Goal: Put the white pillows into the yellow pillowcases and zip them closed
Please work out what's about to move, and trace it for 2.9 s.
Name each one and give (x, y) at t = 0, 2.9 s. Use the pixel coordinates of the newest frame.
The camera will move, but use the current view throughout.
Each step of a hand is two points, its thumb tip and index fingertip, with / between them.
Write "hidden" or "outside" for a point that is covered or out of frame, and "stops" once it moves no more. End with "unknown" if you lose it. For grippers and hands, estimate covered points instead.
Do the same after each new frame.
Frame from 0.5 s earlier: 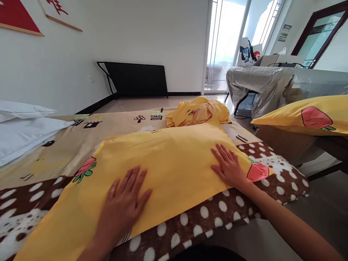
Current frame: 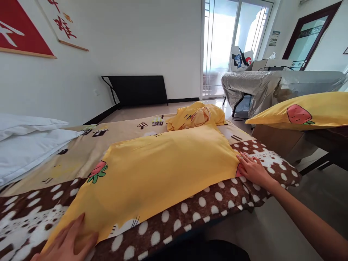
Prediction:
yellow carrot-print pillowcase: (160, 174) (174, 165)
right hand: (239, 165)/(235, 154) (203, 129)/(202, 129)

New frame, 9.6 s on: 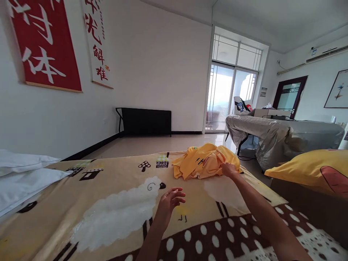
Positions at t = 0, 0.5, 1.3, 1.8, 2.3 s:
yellow carrot-print pillowcase: (212, 160) (212, 167) (222, 212) (221, 209) (224, 205)
left hand: (179, 191)/(181, 191) (174, 188)/(174, 189) (179, 204)/(179, 204) (180, 203)/(178, 197) (185, 206)/(185, 200)
right hand: (220, 170)/(222, 167) (215, 172)/(219, 178) (225, 198)/(224, 199) (234, 185)/(228, 184) (250, 181)/(243, 175)

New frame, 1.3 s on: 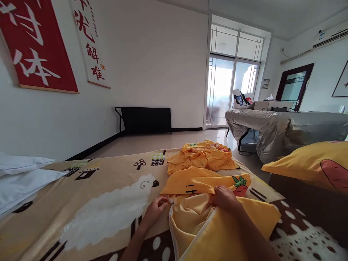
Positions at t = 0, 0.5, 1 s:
left hand: (167, 203)/(169, 203) (169, 202)/(169, 195) (175, 205)/(176, 198)
right hand: (216, 196)/(216, 196) (224, 183)/(218, 182) (236, 180)/(229, 174)

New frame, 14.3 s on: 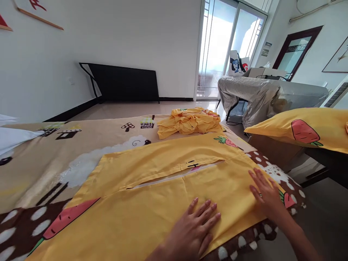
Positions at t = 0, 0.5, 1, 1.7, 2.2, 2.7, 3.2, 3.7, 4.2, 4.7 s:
yellow carrot-print pillowcase: (174, 188) (176, 189) (177, 188) (179, 183) (180, 186) (179, 187) (175, 185) (176, 184) (179, 183) (173, 183)
right hand: (249, 187)/(245, 174) (202, 203)/(194, 188) (215, 175)/(213, 162) (219, 146)/(218, 142) (186, 149)/(185, 146) (214, 142)/(215, 137) (196, 143)/(195, 138) (184, 158)/(183, 152) (210, 146)/(209, 142) (160, 159)/(158, 153)

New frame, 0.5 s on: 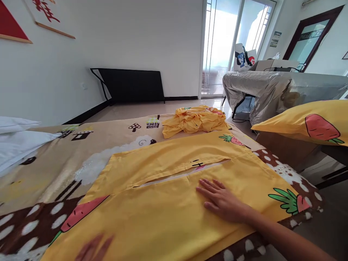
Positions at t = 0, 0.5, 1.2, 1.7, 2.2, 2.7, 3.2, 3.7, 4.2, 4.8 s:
yellow carrot-print pillowcase: (179, 188) (180, 187) (183, 182) (185, 184) (184, 186) (179, 184) (180, 183) (183, 182) (177, 182) (183, 181)
right hand: (206, 203)/(198, 187) (219, 175)/(218, 161) (224, 145)/(222, 140) (190, 148)/(189, 144) (218, 140)/(219, 135) (200, 141)/(199, 136) (188, 157)/(187, 150) (214, 144)/(213, 140) (164, 158)/(162, 152) (216, 142)/(216, 136)

